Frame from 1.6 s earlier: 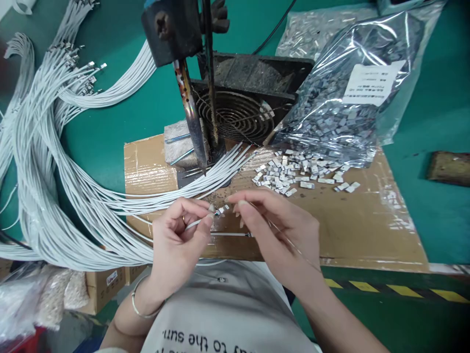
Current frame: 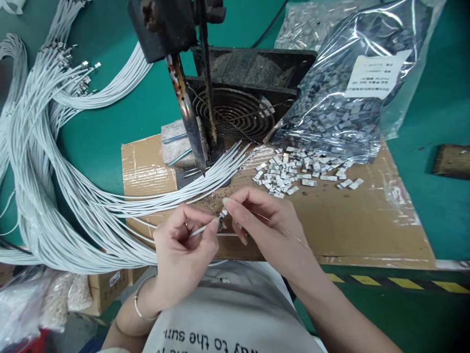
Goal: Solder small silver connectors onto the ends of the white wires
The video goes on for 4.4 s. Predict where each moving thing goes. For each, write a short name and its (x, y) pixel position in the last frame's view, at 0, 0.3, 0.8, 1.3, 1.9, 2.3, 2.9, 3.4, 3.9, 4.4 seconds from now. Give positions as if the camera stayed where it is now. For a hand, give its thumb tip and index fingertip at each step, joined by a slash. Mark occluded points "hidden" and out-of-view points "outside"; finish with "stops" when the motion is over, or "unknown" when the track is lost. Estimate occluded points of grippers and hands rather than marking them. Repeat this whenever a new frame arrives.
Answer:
white wire: (198, 231) (196, 229) (196, 229) (198, 225) (202, 225) (192, 215) (190, 196) (187, 194) stops
small silver connector: (224, 213) (225, 211) (225, 209) (228, 207) (229, 207) (223, 204) (212, 180) stops
thin solder wire: (279, 227) (282, 235) (282, 235) (276, 234) (275, 235) (263, 194) (268, 218) stops
left hand: (216, 223)/(214, 228) (216, 217)/(216, 225) (217, 216)/(217, 224) (217, 215)/(218, 222) (217, 220)/(219, 225) (210, 209)/(210, 214) (200, 190)/(203, 194) stops
right hand: (221, 198)/(231, 221) (226, 200)/(232, 221) (231, 201)/(231, 218) (222, 212)/(228, 218) (223, 210)/(226, 217) (269, 187)/(242, 185) (228, 188)/(233, 197) (226, 185)/(231, 195) stops

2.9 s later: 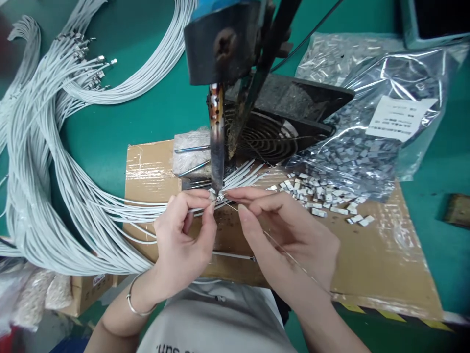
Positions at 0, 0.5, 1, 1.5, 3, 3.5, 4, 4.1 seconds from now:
white wire: (197, 211) (195, 209) (193, 209) (193, 209) (217, 262) (202, 284) hidden hidden
small silver connector: (222, 197) (221, 194) (222, 194) (221, 195) (255, 262) (222, 283) hidden hidden
thin solder wire: (283, 251) (283, 249) (285, 249) (285, 251) hidden outside hidden hidden
white wire with connector: (226, 255) (226, 255) (226, 255) (226, 255) (226, 255) (205, 299) hidden hidden
brown rectangular block: (459, 210) (459, 210) (459, 210) (459, 210) (459, 210) outside (365, 208) (303, 206)
left hand: (208, 206)/(211, 212) (207, 204)/(210, 209) (207, 203)/(209, 208) (207, 204)/(210, 209) (207, 262)/(215, 259) (193, 288)/(204, 295) (190, 220)/(190, 211) (198, 215)/(197, 198)

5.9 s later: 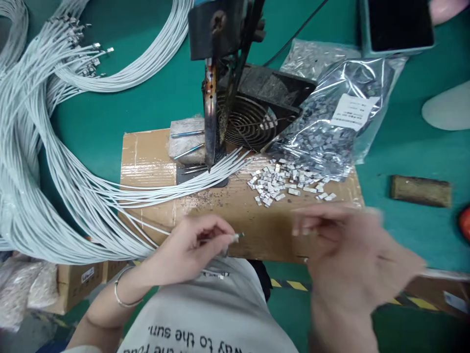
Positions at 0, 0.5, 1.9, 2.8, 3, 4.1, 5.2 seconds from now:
thin solder wire: hidden (274, 236) (284, 237) (278, 231) (272, 231) (320, 238) (282, 236)
white wire: (213, 238) (201, 220) (204, 223) (200, 219) (200, 222) (195, 212) (197, 217)
small silver connector: hidden hidden hidden hidden hidden (264, 204) (227, 212)
left hand: (235, 237)/(234, 247) (226, 213)/(217, 225) (224, 216)/(215, 226) (221, 207)/(218, 214) (225, 215)/(218, 217) (214, 202)/(213, 206) (216, 207)/(217, 212)
right hand: (356, 201)/(308, 209) (229, 215)/(219, 213) (232, 219)/(229, 228) (238, 205)/(229, 216) (234, 204)/(235, 224) (268, 207)/(271, 210) (232, 214)/(228, 215)

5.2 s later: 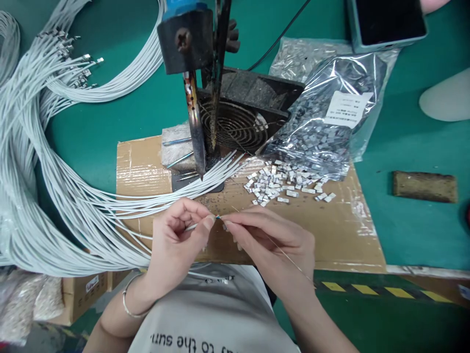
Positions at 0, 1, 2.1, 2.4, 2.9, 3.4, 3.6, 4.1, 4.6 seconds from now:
thin solder wire: (278, 245) (254, 233) (286, 243) (285, 241) (286, 240) (263, 230) (263, 234) (265, 228) (263, 222)
white wire: (192, 227) (194, 229) (194, 226) (194, 226) (195, 227) (194, 222) (189, 214) (179, 200) (180, 197)
small silver connector: (222, 221) (223, 221) (229, 214) (227, 217) (226, 221) (229, 212) (222, 203) (209, 185) (207, 183)
left hand: (211, 215)/(211, 221) (215, 218)/(212, 224) (216, 216)/(212, 221) (217, 220)/(214, 224) (215, 220)/(215, 226) (218, 217)/(216, 220) (213, 208)/(209, 211) (202, 191)/(198, 194) (201, 189)/(199, 191)
right hand: (227, 222)/(221, 225) (233, 226)/(218, 217) (235, 211)/(228, 212) (229, 212)/(225, 215) (227, 215)/(224, 216) (263, 209)/(233, 187) (259, 204)/(246, 185) (224, 202)/(232, 209) (223, 200)/(231, 208)

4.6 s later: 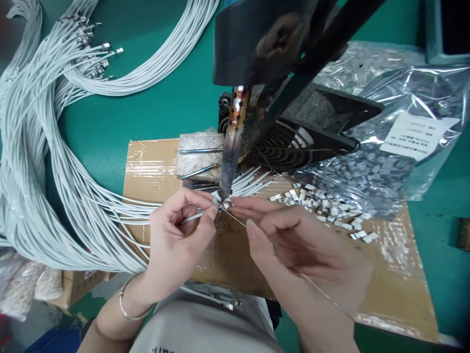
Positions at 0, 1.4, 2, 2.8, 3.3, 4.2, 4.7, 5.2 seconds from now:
right hand: (242, 227)/(255, 243) (243, 216)/(256, 236) (243, 216)/(255, 235) (244, 216)/(253, 237) (241, 218)/(249, 237) (242, 218)/(250, 235) stops

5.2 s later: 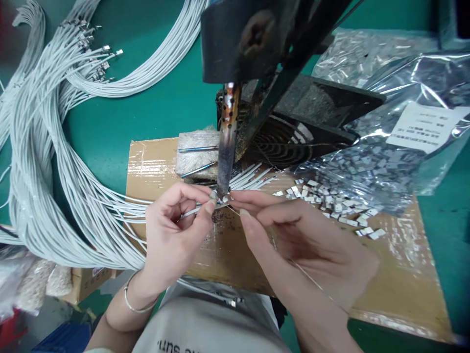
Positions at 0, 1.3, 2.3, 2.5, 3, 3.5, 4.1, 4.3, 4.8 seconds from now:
right hand: (242, 212)/(247, 229) (239, 218)/(246, 230) stops

